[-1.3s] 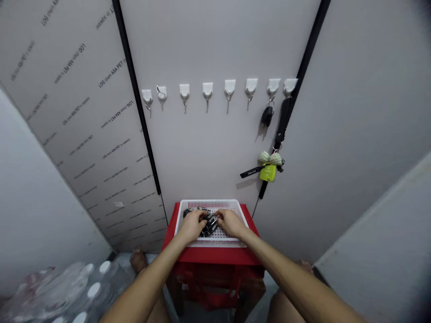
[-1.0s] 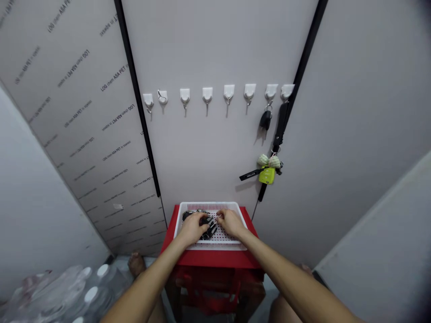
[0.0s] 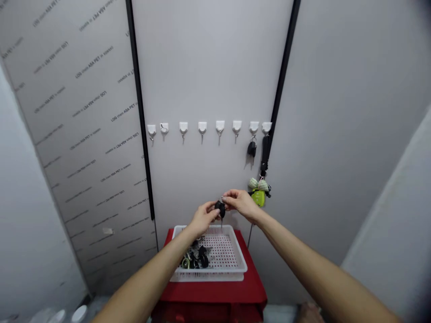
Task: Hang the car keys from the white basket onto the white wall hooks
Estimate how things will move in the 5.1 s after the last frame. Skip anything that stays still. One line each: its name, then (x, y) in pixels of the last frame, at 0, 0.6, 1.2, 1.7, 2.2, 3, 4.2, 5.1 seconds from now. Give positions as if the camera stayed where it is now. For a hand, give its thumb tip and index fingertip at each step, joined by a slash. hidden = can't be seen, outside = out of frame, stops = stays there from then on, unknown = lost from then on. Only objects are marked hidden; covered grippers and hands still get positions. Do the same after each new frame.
black car key bunch with long blade: (220, 209) (234, 142) (236, 148) stops
bunch of black keys with fob: hidden hidden hidden (205, 252) (206, 245) (220, 150) (220, 146) (220, 146)
ring of small black-headed keys: hidden hidden hidden hidden hidden hidden (196, 251) (201, 231)
left hand: (219, 210)/(221, 203) (234, 150)/(234, 141) (194, 229)/(199, 224) (194, 246)/(199, 243) (203, 252)/(206, 232) (218, 157)/(221, 159) (189, 245)/(195, 242) (199, 237)/(203, 232)
right hand: (223, 199)/(224, 198) (242, 134)/(239, 132) (215, 223)/(209, 223) (208, 256)/(206, 256) (208, 239)/(208, 243) (225, 142)/(221, 143) (194, 263)/(196, 264) (206, 220)/(205, 217)

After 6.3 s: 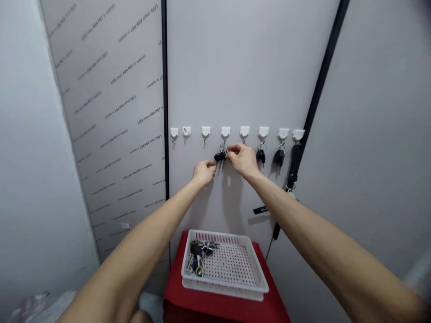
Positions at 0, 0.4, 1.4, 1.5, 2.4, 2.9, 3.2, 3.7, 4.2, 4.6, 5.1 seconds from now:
black keys on silver clip: hidden (207, 248) (207, 227) (208, 205) (204, 162) stops
key bunch with green charm: (200, 268) (200, 268) (200, 268) (200, 268) (200, 268) (200, 268) (200, 250) (207, 250) (196, 215) (186, 164) (183, 146)
left hand: (214, 167)/(216, 165) (199, 237)/(202, 234) (208, 218)/(213, 225) (208, 196)/(212, 201) (202, 164)/(205, 166) (196, 234)/(201, 231) (195, 239)/(200, 237) (205, 243)/(214, 238) (196, 201)/(197, 205) (187, 143)/(188, 147) (182, 128)/(184, 129)
right hand: (231, 153)/(227, 149) (217, 242)/(211, 239) (212, 212)/(209, 211) (216, 194)/(212, 187) (209, 170)/(204, 161) (208, 254)/(203, 253) (210, 259)/(207, 258) (210, 229)/(212, 230) (206, 200)/(208, 201) (190, 152)/(192, 149) (187, 133)/(184, 132)

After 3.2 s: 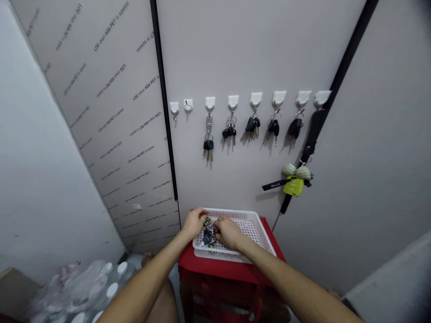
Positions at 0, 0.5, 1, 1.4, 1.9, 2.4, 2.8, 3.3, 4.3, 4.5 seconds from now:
key bunch with green charm: (209, 226) (218, 226) (204, 194) (189, 141) (185, 122) (189, 136) stops
small round-headed black key: (207, 240) (207, 240) (207, 240) (207, 240) (207, 240) (207, 240) (207, 240) (204, 236) (175, 128) (175, 127)
left hand: (205, 217)/(209, 215) (215, 220)/(223, 215) (204, 180)/(205, 185) (190, 117)/(191, 122) (183, 102)/(185, 104) (179, 147)/(182, 142) (195, 227)/(200, 224) (195, 235)/(201, 231) (168, 113)/(175, 120) (167, 111)/(173, 118)
right hand: (220, 234)/(217, 233) (219, 207)/(221, 208) (214, 179)/(216, 180) (194, 127)/(196, 124) (188, 107)/(185, 107) (196, 143)/(195, 141) (213, 238)/(207, 239) (211, 237)/(207, 240) (175, 127)/(169, 124) (174, 133)/(169, 131)

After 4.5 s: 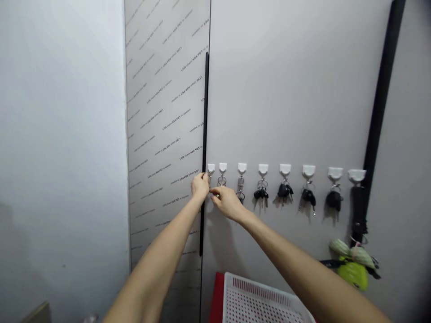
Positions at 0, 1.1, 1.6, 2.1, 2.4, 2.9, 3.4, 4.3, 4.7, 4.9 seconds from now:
black keys on silver clip: (241, 191) (241, 191) (241, 191) (241, 191) (241, 191) (241, 191) (240, 196) (266, 280) hidden hidden
key bunch with green charm: (222, 184) (222, 184) (222, 184) (222, 184) (222, 184) (222, 184) (222, 192) (232, 220) hidden hidden
small round-headed black key: (212, 187) (213, 185) (213, 185) (213, 185) (213, 185) (213, 185) (211, 184) (222, 212) hidden hidden
left hand: (207, 175)/(211, 179) (222, 212)/(219, 211) (245, 258)/(245, 254) (246, 269)/(246, 267) (255, 236)/(233, 203) (241, 213)/(226, 190) (228, 197)/(216, 184) (229, 215)/(234, 212) unknown

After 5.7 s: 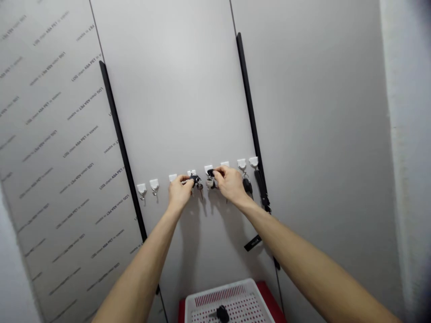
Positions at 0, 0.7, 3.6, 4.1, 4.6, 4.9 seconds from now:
lime green key fob with bow and black strap: (266, 206) (266, 206) (265, 230) (238, 274) (228, 294) (221, 308)
bunch of black keys with fob: (211, 178) (222, 288) hidden hidden hidden hidden
right hand: (215, 172)/(212, 174) (227, 275)/(223, 285) (260, 188)/(262, 192) (242, 227)/(243, 234) unknown

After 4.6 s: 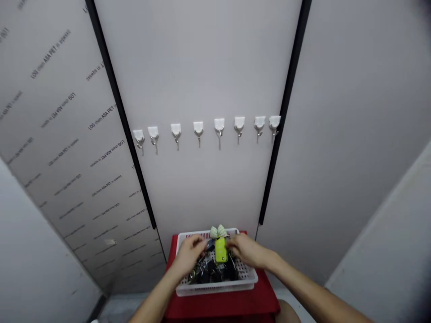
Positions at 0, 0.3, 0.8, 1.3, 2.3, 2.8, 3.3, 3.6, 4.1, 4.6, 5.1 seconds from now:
lime green key fob with bow and black strap: (227, 237) (219, 247) stops
key bunch with green charm: hidden (194, 272) (194, 272) (194, 272) (194, 259) (194, 252) (196, 240) (205, 231) (229, 219) (283, 146) (289, 145)
left hand: (206, 237)/(206, 246) (202, 159)/(211, 187) (208, 165)/(216, 193) (211, 246)/(204, 256) (190, 276)/(195, 273) (192, 245)/(193, 240) (187, 219)/(186, 214) (199, 213)/(198, 209) (210, 209)/(211, 206) (275, 156)/(284, 144) (279, 156)/(283, 146)

